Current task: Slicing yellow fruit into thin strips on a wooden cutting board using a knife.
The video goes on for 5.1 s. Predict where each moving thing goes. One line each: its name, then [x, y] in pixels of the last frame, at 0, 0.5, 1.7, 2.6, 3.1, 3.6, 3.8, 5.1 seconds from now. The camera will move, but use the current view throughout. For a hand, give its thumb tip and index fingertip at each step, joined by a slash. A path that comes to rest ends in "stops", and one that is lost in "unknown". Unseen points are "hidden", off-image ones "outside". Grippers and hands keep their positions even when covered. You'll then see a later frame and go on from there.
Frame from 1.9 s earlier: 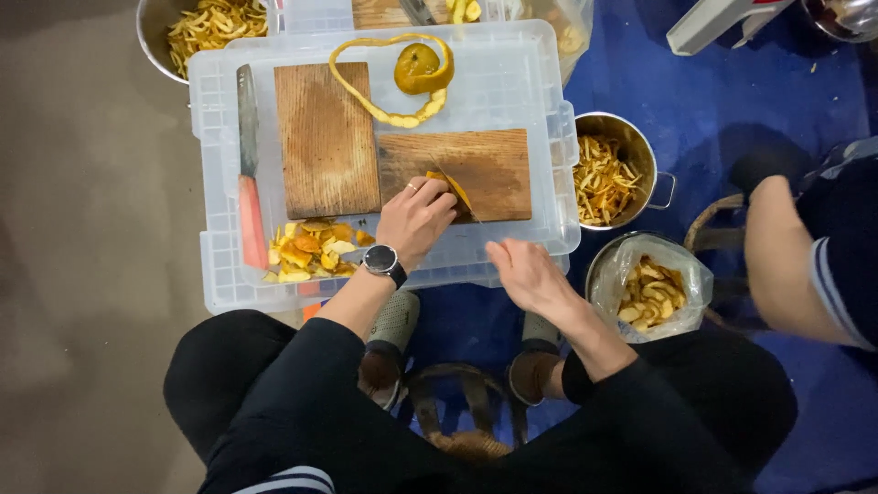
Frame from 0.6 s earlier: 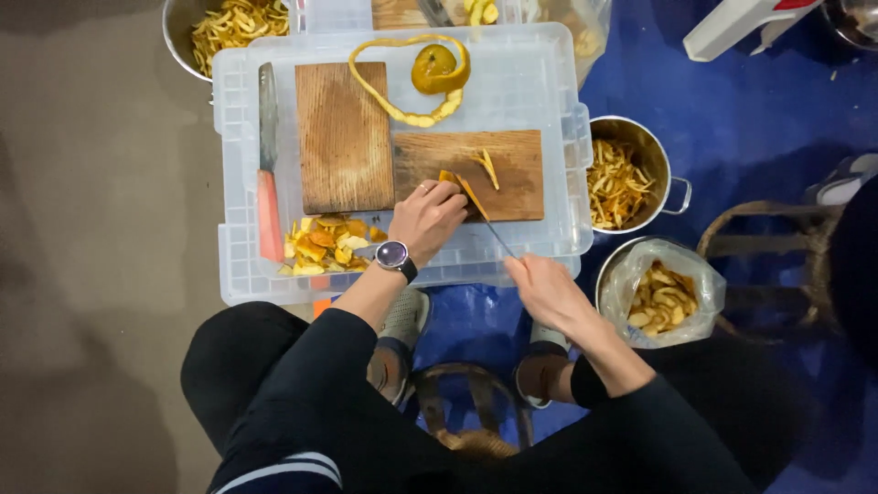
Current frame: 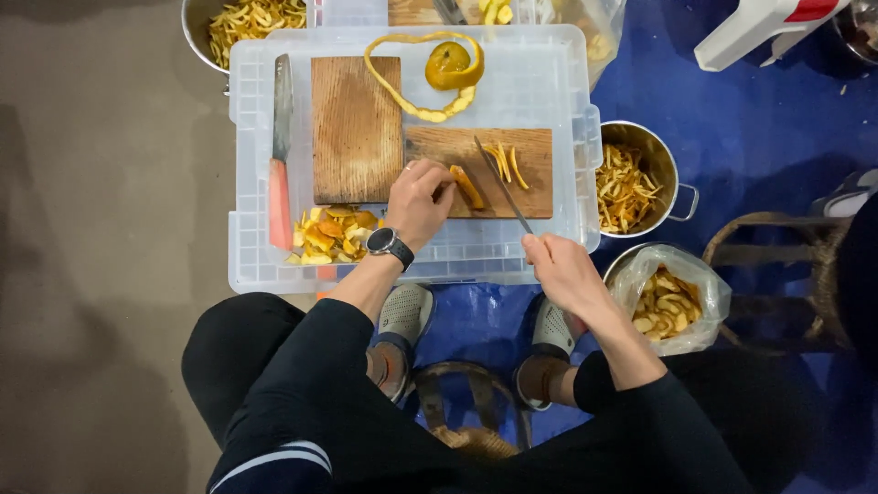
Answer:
long knife with pink handle: [525, 226] [512, 242] [517, 251] [515, 246] [624, 229] [670, 242] [548, 274] [514, 256]
small bunch of yellow peel strips: [466, 187] [463, 183] [468, 180] [477, 175] [595, 118] hidden hidden hidden
left hand: [453, 183]/[452, 182] [468, 196]/[466, 196] [470, 195]/[468, 194] [489, 173]/[468, 157] [613, 125]/[593, 110] [540, 185]/[549, 137] [476, 117]/[480, 107] [444, 68]/[441, 73]
right hand: [528, 236]/[536, 270] [518, 250]/[521, 283] [519, 263]/[534, 294] [519, 243]/[507, 272] [631, 227]/[603, 258] [662, 253]/[643, 269] [551, 279]/[549, 303] [515, 282]/[536, 299]

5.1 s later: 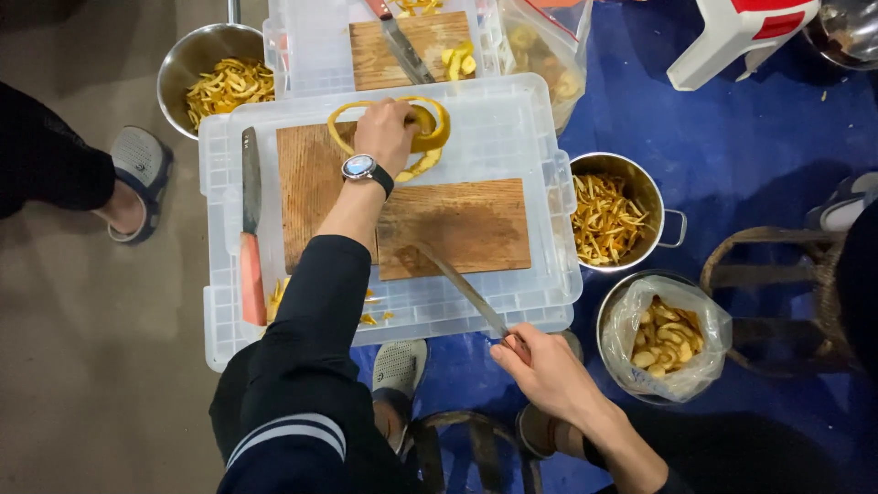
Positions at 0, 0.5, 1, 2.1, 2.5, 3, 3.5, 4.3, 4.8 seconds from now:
long knife with pink handle: [491, 318] [487, 320] [495, 327] [518, 306] [521, 312] [533, 306] [491, 306] [490, 296] [494, 314]
long spiral of yellow citrus peel: [424, 126] [413, 135] [417, 135] [422, 129] [422, 124] [435, 152] [430, 150] stops
left hand: [410, 124]/[407, 129] [387, 114]/[386, 123] [405, 134]/[402, 134] [429, 171]/[406, 159] [413, 154]/[407, 162] [451, 223]/[450, 223] [448, 232]/[444, 233] [432, 238]/[442, 227] [439, 239]/[435, 230]
right hand: [494, 347]/[517, 363] [487, 349]/[515, 362] [495, 355]/[511, 359] [514, 339]/[529, 342] [515, 339]/[534, 349] [525, 317]/[543, 346] [491, 318]/[510, 348] [483, 299]/[493, 340] [491, 325]/[498, 364]

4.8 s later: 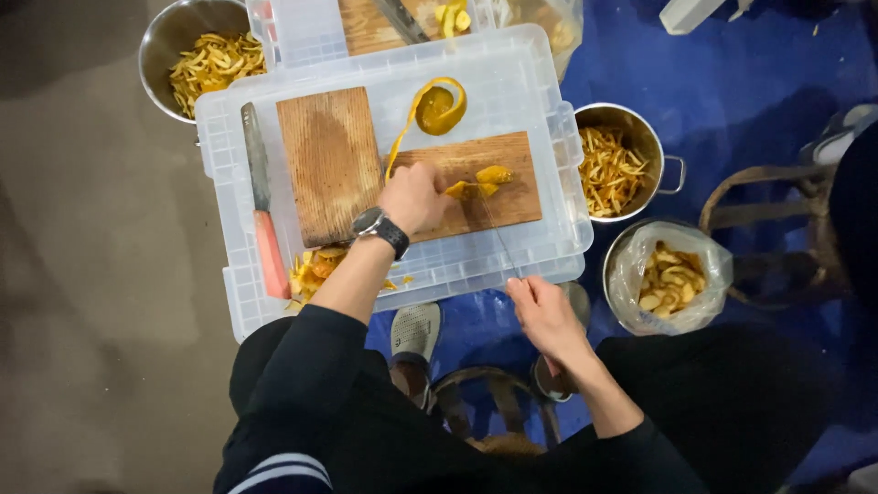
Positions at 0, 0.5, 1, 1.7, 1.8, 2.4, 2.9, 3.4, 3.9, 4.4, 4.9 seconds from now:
long knife with pink handle: [514, 268] [508, 265] [491, 273] [511, 263] [510, 266] [487, 269] [488, 262] [507, 268] [503, 267] [467, 268] [501, 269]
long spiral of yellow citrus peel: [435, 111] [431, 124] [432, 122] [431, 124] [431, 123] [421, 122] [423, 122] [424, 121] [408, 125] stops
left hand: [452, 201]/[447, 192] [442, 206]/[438, 201] [439, 201]/[433, 198] [470, 191]/[466, 174] [471, 197]/[463, 178] [441, 192]/[421, 195] [425, 213]/[418, 210] [473, 185]/[462, 170] [428, 190]/[418, 196] [432, 193]/[419, 200] [458, 183]/[447, 188]
right hand: [512, 278]/[521, 314] [507, 277]/[524, 305] [495, 289]/[510, 318] [507, 273]/[513, 317] [509, 275]/[513, 314] [486, 285]/[497, 313] [484, 275]/[495, 301] [506, 277]/[507, 314] [500, 278]/[508, 309] [467, 276]/[478, 307] [498, 278]/[507, 312]

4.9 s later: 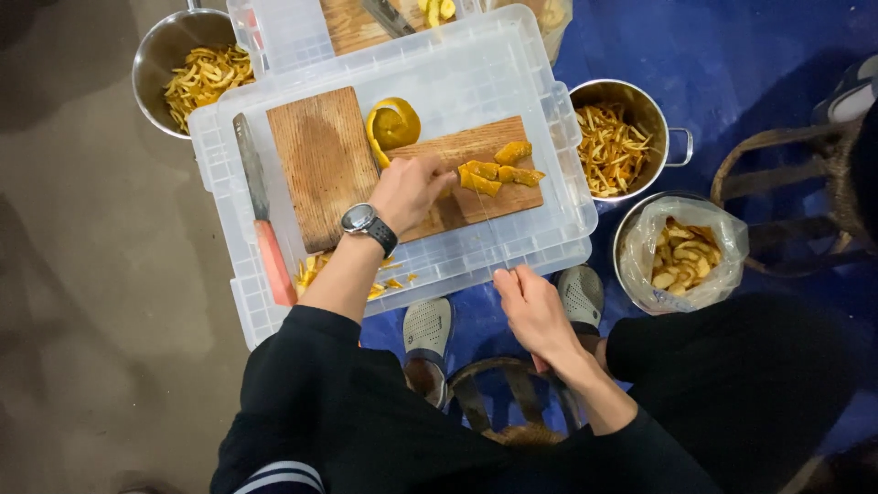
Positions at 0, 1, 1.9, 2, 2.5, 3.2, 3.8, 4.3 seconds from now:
long knife with pink handle: [501, 261] [471, 264] [501, 265] [492, 273] [471, 277] [540, 238] [519, 239] [498, 171]
long spiral of yellow citrus peel: [392, 128] [386, 134] [383, 137] [380, 135] [355, 143] [395, 149] [411, 149] [433, 213]
left hand: [452, 177]/[441, 182] [417, 195]/[408, 187] [432, 211]/[435, 203] [429, 198]/[432, 191] [413, 196]/[399, 192] [453, 187]/[428, 173] [452, 182]/[439, 175] [422, 203]/[401, 222]
right hand: [499, 270]/[510, 304] [473, 278]/[490, 303] [498, 278]/[508, 313] [492, 286]/[506, 318] [472, 290]/[485, 317] [540, 252]/[547, 279] [504, 254]/[527, 279] [469, 202]/[481, 216]

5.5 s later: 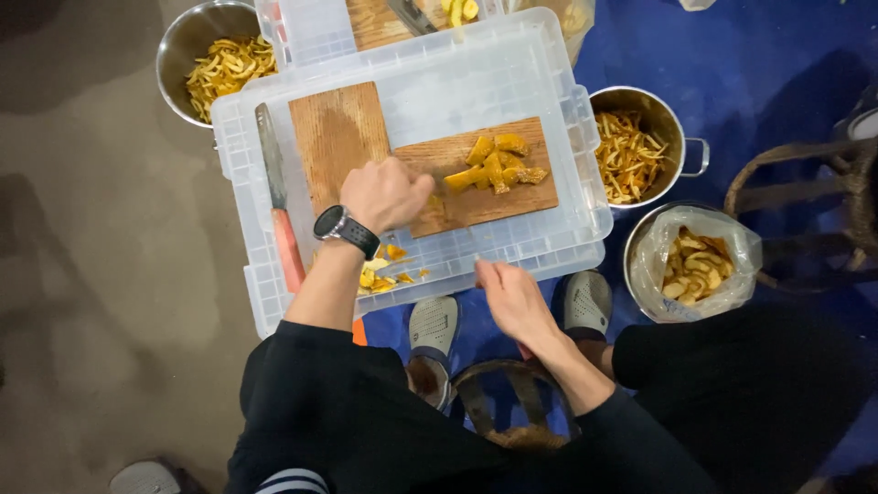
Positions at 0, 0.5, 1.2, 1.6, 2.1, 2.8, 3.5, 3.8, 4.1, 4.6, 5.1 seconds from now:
long knife with pink handle: [479, 251] [497, 235] [478, 260] [478, 254] [510, 187] [505, 172] [476, 267] [477, 270] [483, 269] [492, 269] [471, 290]
long spiral of yellow citrus peel: [434, 202] [454, 199] [415, 197] [415, 215] [463, 225] [420, 193] [400, 178] [406, 191] [404, 189] [415, 193] [417, 215]
left hand: [429, 184]/[415, 200] [451, 205]/[451, 198] [425, 192]/[405, 180] [427, 202]/[431, 197] [444, 245]/[466, 214] [428, 216]/[419, 186] [410, 196]/[400, 164] [404, 191]/[402, 183] [394, 181]/[398, 179] [419, 198]/[403, 185] [421, 219]/[405, 198]
right hand: [480, 259]/[480, 290] [503, 245]/[484, 268] [485, 269]/[483, 298] [485, 262]/[480, 294] [481, 223]/[489, 223] [484, 200]/[490, 206] [480, 280]/[486, 310] [482, 281]/[485, 310] [488, 287]/[484, 319] [493, 284]/[487, 312] [473, 306]/[477, 335]

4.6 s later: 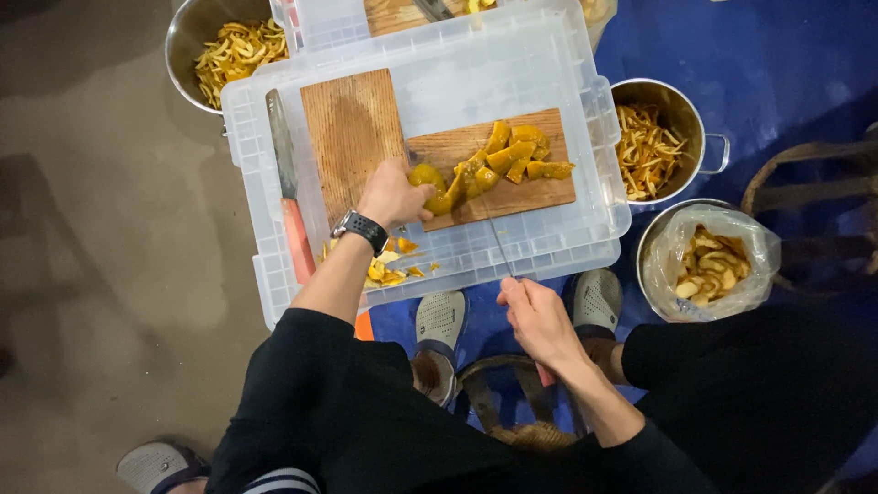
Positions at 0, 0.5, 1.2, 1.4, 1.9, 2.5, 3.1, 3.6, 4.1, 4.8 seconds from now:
long knife with pink handle: [506, 265] [484, 286] [502, 273] [502, 270] [502, 268] [576, 241] [607, 230] [592, 234] [600, 235] [601, 242]
long spiral of yellow citrus peel: [429, 185] [432, 208] [428, 186] [429, 182] [423, 188] [428, 132] [436, 130] stops
pile of yellow peel pieces: [505, 156] [505, 156] [505, 156] [505, 156] [505, 156] [505, 156] [531, 157] [500, 155] [455, 166] [450, 173]
flat piece of yellow peel: [550, 170] [550, 170] [550, 170] [550, 170] [550, 170] [550, 170] [550, 170] [550, 170] [550, 170] [535, 193]
left hand: [432, 191]/[416, 177] [434, 212]/[418, 190] [432, 194]/[417, 168] [432, 190]/[415, 169] [422, 198]/[415, 175] [422, 128]/[414, 99] [530, 184]/[547, 126] [480, 174]/[483, 139] [499, 175]/[504, 152] [519, 200]/[531, 180]
right hand: [508, 280]/[500, 309] [486, 303]/[489, 332] [506, 288]/[522, 323] [506, 284]/[522, 319] [512, 280]/[517, 316] [582, 248]/[591, 287] [605, 242]/[589, 263] [595, 244]/[584, 271] [601, 243]/[596, 278] [600, 253]/[589, 277]

